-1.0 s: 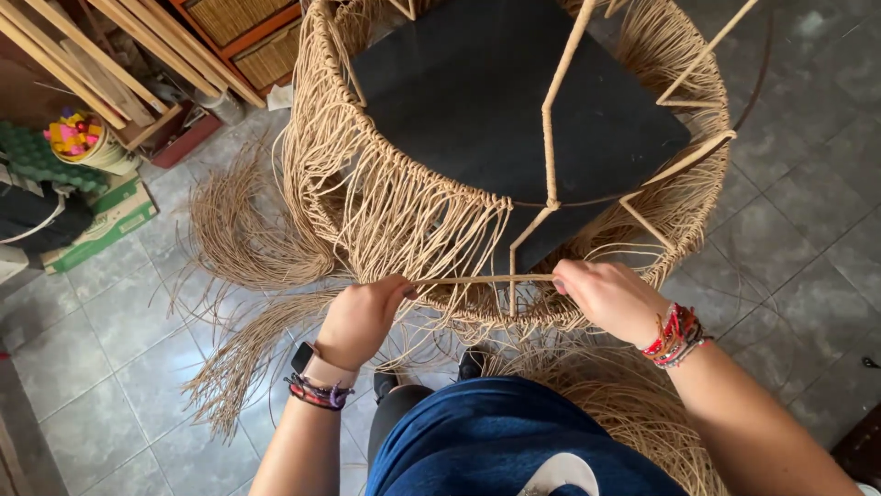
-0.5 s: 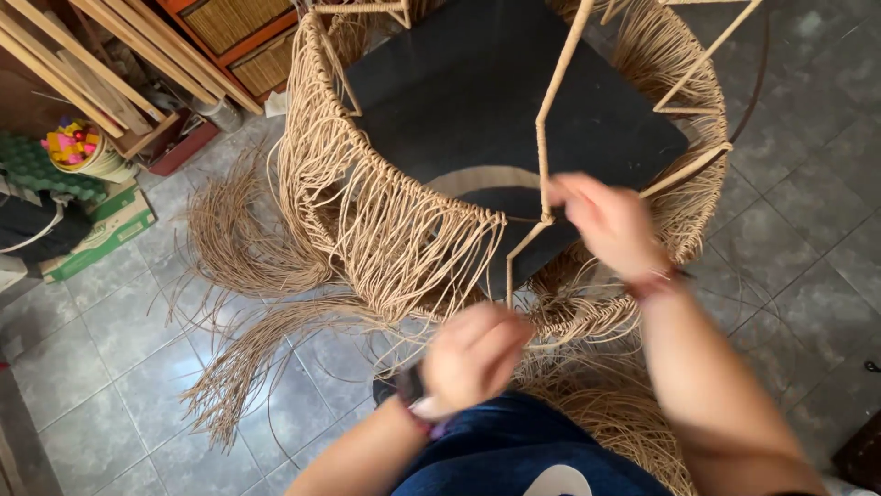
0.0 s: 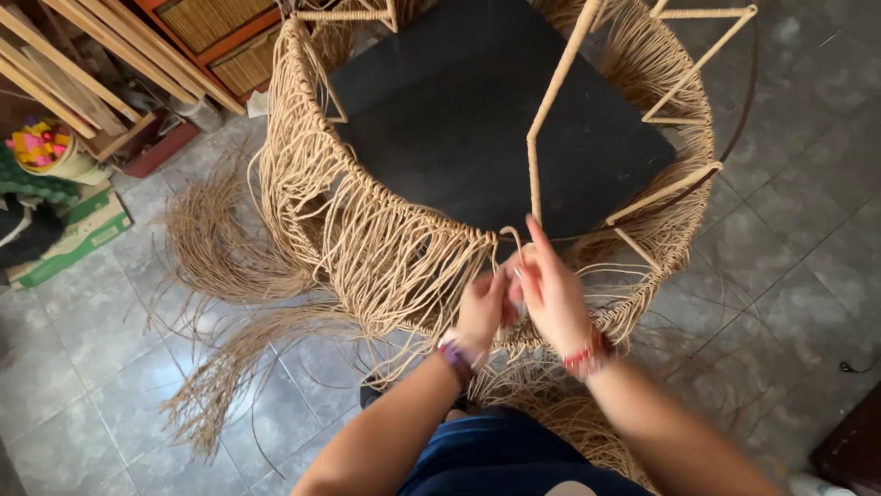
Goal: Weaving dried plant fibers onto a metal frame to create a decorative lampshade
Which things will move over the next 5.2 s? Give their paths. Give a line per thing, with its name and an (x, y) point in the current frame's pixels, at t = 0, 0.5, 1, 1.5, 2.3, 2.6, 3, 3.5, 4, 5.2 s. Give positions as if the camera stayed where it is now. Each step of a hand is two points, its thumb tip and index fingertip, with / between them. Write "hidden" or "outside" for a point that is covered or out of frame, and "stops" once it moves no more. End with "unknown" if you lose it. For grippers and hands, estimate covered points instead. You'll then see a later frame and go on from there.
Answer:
tan plant fiber strand: (512, 237) (524, 264) (531, 271) (514, 286) (506, 294) (505, 290) (504, 297) (502, 298) (502, 297) (499, 285)
left hand: (510, 278)/(513, 298) (515, 267)/(519, 264) (507, 278)/(511, 271) (490, 320)/(495, 338) (510, 337)/(516, 347) (526, 370)/(528, 382) (513, 357)/(512, 376) (500, 368)/(507, 386) (495, 385)/(501, 397) (503, 344)/(514, 367)
right hand: (517, 267)/(514, 224) (528, 297)/(531, 295) (535, 299)/(532, 302) (517, 298)/(513, 298) (512, 299)/(507, 300) (515, 296)/(506, 290) (505, 298)/(497, 295) (503, 298)/(493, 295) (505, 299)/(496, 295) (505, 291)/(495, 291)

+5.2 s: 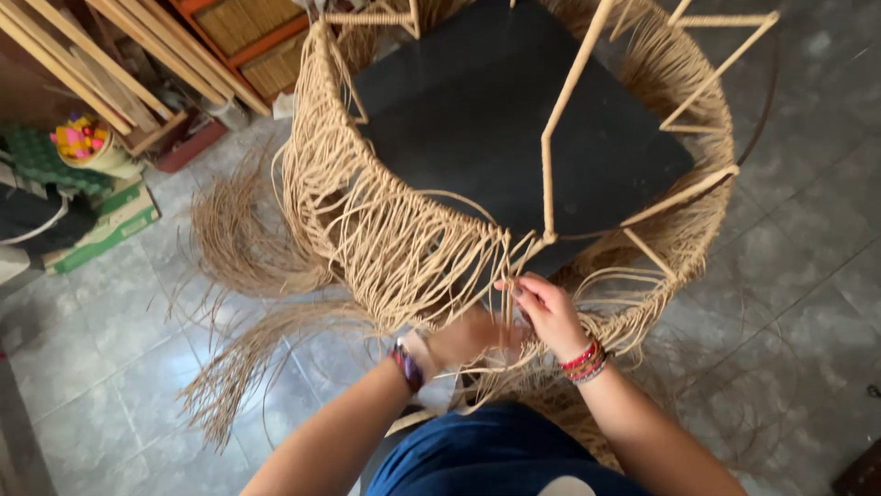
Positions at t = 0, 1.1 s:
left hand: (508, 343)/(518, 365) (494, 337)/(492, 347)

